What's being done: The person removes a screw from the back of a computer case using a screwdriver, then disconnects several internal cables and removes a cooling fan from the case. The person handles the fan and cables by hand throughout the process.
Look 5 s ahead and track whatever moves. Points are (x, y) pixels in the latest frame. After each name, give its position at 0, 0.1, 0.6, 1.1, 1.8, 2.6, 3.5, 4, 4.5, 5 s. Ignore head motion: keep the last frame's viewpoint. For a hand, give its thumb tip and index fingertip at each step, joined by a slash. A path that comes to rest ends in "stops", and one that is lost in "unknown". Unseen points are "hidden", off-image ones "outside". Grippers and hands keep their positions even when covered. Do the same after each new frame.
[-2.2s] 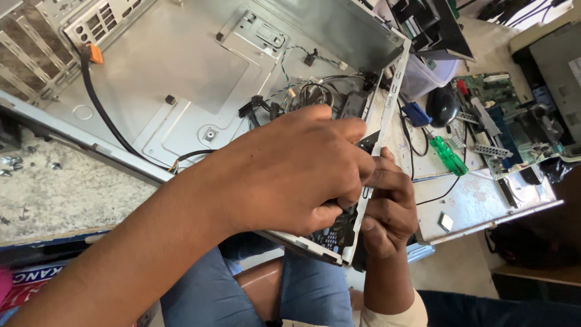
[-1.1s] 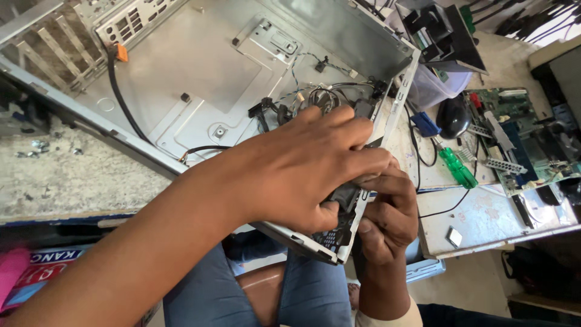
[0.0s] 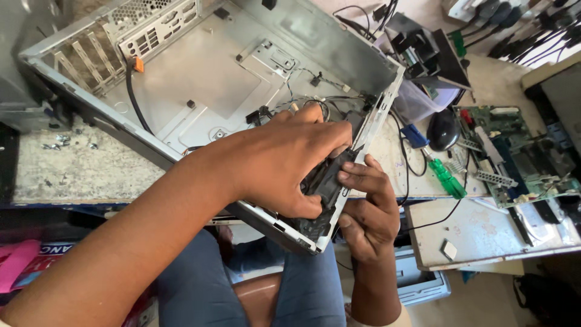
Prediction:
open metal computer case: (231, 104) (232, 102) (233, 104) (233, 110) (229, 101) (233, 107) (220, 102) (221, 99) stops
black cooling fan: (325, 180) (325, 177) (323, 178) (328, 181) (333, 175) (343, 176) (331, 169) stops
left hand: (313, 209)/(333, 156) (312, 210)/(338, 151) (309, 213)/(339, 148) (315, 216)/(343, 151) (317, 216)/(358, 134) (312, 212)/(358, 145) (312, 211)/(352, 143) (317, 207)/(360, 135) (316, 202)/(362, 137) (315, 200)/(362, 131)
right hand: (339, 216)/(339, 209) (340, 216)/(338, 208) (338, 218)/(337, 207) (339, 219)/(344, 209) (347, 210)/(349, 207) (352, 225)/(363, 207) (329, 209)/(336, 189) (337, 197)/(338, 183) (331, 196)/(335, 191) (326, 192)/(331, 187)

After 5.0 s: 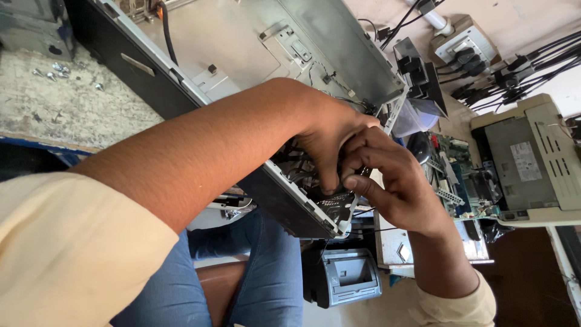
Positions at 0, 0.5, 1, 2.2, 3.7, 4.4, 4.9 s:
open metal computer case: (251, 74) (253, 74) (248, 72) (246, 73) (229, 60) (232, 62) (239, 62)
black cooling fan: (342, 162) (343, 160) (339, 157) (336, 155) (324, 155) hidden hidden
left hand: (323, 193)/(368, 139) (322, 190)/(368, 140) (324, 192)/(344, 154) (317, 189)/(352, 147) (315, 173)/(307, 138) (312, 174)/(303, 149) (310, 173)/(304, 153)
right hand: (343, 184)/(348, 180) (348, 185)/(351, 181) (358, 179)/(348, 175) (343, 181)/(344, 173) (332, 165)/(333, 163) (338, 161)/(332, 162) (339, 160)/(332, 161)

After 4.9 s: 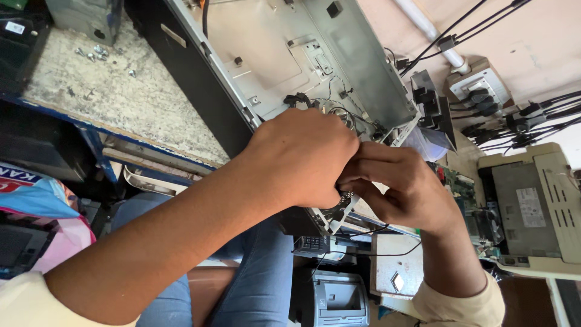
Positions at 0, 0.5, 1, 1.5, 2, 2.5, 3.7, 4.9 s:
open metal computer case: (276, 74) (278, 75) (271, 73) (275, 81) (275, 81) (266, 77) (278, 77) (270, 64)
black cooling fan: hidden hidden (337, 176) (349, 177) (352, 183) (351, 188) (351, 184) (340, 165)
left hand: (323, 191)/(320, 171) (321, 194)/(324, 169) (316, 187)/(325, 164) (320, 198)/(316, 176) (322, 205)/(326, 178) (323, 209)/(328, 178) (319, 209)/(351, 152) (307, 190)/(351, 141)
right hand: (353, 184)/(347, 183) (363, 181)/(342, 177) (359, 174)/(339, 165) (379, 151)/(388, 143) (378, 172)/(378, 162) (372, 163)/(376, 155) (376, 174)/(372, 162) (365, 149)/(364, 151)

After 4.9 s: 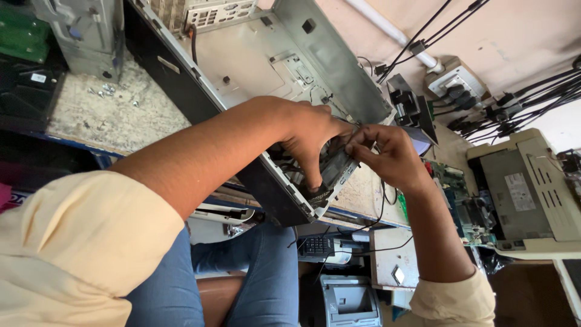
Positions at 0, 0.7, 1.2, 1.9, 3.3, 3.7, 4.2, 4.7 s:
open metal computer case: (261, 88) (255, 89) (257, 88) (257, 89) (252, 74) (257, 74) (259, 78) (265, 83)
black cooling fan: (332, 165) (323, 168) (326, 163) (320, 159) (307, 155) (302, 150) stops
left hand: (307, 189)/(339, 144) (310, 184)/(321, 151) (315, 183)/(335, 140) (308, 183)/(334, 150) (305, 161)/(296, 157) (298, 158)/(285, 147) (300, 152)/(296, 132) (296, 155)/(289, 150)
right hand: (352, 149)/(352, 150) (335, 172)/(333, 163) (327, 177)/(334, 154) (330, 168)/(355, 154) (314, 154)/(345, 141) (309, 153)/(336, 139) (308, 150)/(333, 129) (305, 149)/(332, 134)

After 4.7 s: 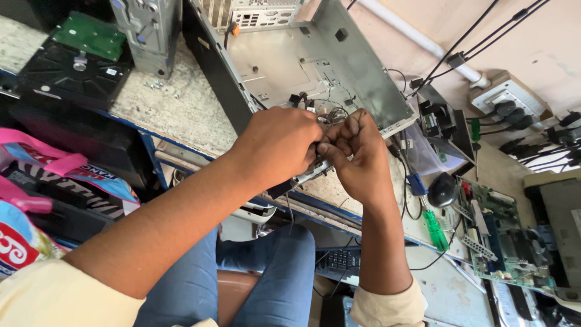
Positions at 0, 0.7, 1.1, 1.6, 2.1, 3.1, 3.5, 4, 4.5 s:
open metal computer case: (290, 86) (285, 88) (282, 88) (285, 85) (280, 85) (283, 81) (291, 80) (306, 84) (303, 86)
black cooling fan: (317, 150) (314, 146) (311, 152) (309, 147) (307, 146) (308, 155) (311, 155) (310, 163) (309, 163)
left hand: (312, 152)/(306, 147) (311, 146)/(310, 120) (304, 150)/(313, 115) (299, 148)/(302, 128) (297, 144)/(285, 132) (302, 144)/(282, 139) (309, 151)/(286, 143) (313, 161)/(294, 147) (304, 163)/(316, 162)
right hand: (323, 149)/(348, 136) (322, 148)/(324, 137) (320, 146)/(317, 136) (318, 140)/(318, 129) (316, 137)/(345, 137) (320, 141)/(350, 143) (323, 145)/(350, 146) (388, 148)/(390, 151) (355, 158)/(356, 161)

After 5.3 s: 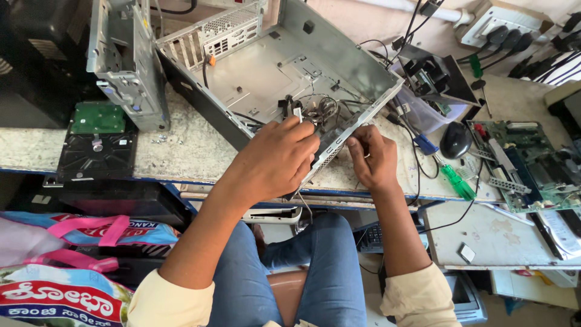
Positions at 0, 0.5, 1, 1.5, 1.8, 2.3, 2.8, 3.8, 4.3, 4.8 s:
open metal computer case: (271, 91) (276, 90) (279, 92) (276, 94) (268, 94) (260, 102) (271, 103) (281, 85) stops
black cooling fan: (310, 153) (315, 154) (318, 152) (310, 156) (305, 159) (294, 181) (307, 167) (299, 151) (300, 156) (299, 156)
left hand: (311, 158)/(308, 153) (306, 163)/(301, 159) (309, 158)/(299, 156) (307, 144)/(299, 145) (298, 153)/(292, 153) (295, 161)/(291, 155) (298, 158)/(294, 153) (337, 124)/(311, 139) (332, 123)/(311, 137) (331, 118)/(310, 131)
right hand: (350, 138)/(356, 138) (353, 138)/(355, 138) (353, 139)/(356, 139) (340, 145)/(348, 142) (314, 155)/(326, 148) (311, 157)/(317, 146) (318, 146)/(316, 143) (344, 136)/(338, 145) (345, 140)/(336, 151) (350, 137)/(344, 150)

